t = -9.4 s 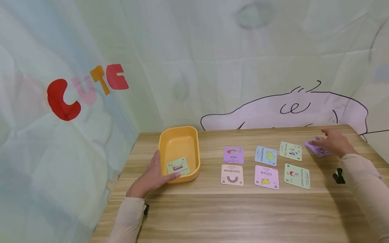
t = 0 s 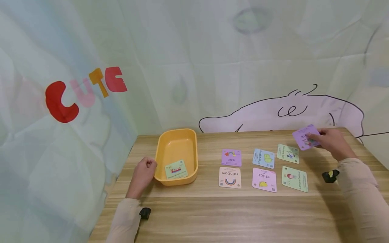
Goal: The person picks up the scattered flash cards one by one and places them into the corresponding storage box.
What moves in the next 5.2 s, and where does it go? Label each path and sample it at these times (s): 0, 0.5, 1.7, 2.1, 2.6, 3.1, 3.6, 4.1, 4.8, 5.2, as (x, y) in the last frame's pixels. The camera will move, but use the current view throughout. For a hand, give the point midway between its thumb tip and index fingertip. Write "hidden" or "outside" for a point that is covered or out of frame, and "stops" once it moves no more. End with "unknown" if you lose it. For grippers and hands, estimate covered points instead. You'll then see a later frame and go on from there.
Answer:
purple toys flash card: (307, 138) (296, 135) (269, 133) (260, 134) (251, 136) (242, 138) (228, 141) (213, 146) (194, 153) (185, 156)
right hand: (300, 134) (289, 132) (261, 131) (253, 132) (244, 134) (235, 136) (222, 138) (206, 144) (187, 151) (180, 154)

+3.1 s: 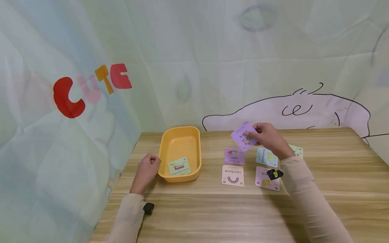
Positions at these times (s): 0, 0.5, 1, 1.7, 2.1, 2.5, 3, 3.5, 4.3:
purple toys flash card: (246, 136) (232, 139) (217, 144) (198, 150) (189, 153) (186, 154) (186, 155) (187, 156) (179, 166)
right hand: (238, 134) (226, 137) (210, 141) (191, 148) (184, 151) (181, 152) stops

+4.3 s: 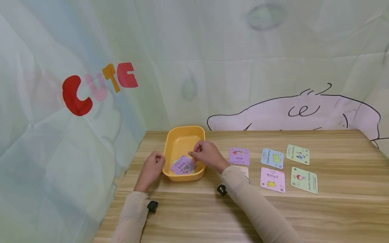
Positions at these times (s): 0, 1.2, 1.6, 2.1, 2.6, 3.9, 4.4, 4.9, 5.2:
right hand: (185, 153) (197, 153) (210, 155) (233, 158) (257, 161) (292, 169) (293, 169) (292, 174) (292, 174)

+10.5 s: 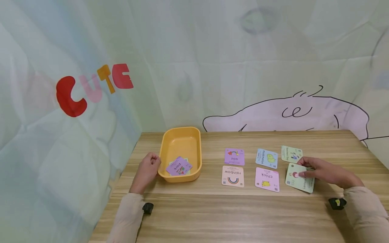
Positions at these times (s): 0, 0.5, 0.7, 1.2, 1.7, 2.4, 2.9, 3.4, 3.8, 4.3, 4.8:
green flash card with a face picture: (300, 178) (299, 175) (298, 174) (297, 166) (290, 161) (278, 158) (267, 154) (258, 154) (249, 152) (239, 151) (229, 152)
right hand: (288, 171) (288, 169) (288, 167) (287, 160) (280, 156) (268, 153) (259, 150) (250, 149) (240, 148) (231, 146) (221, 147)

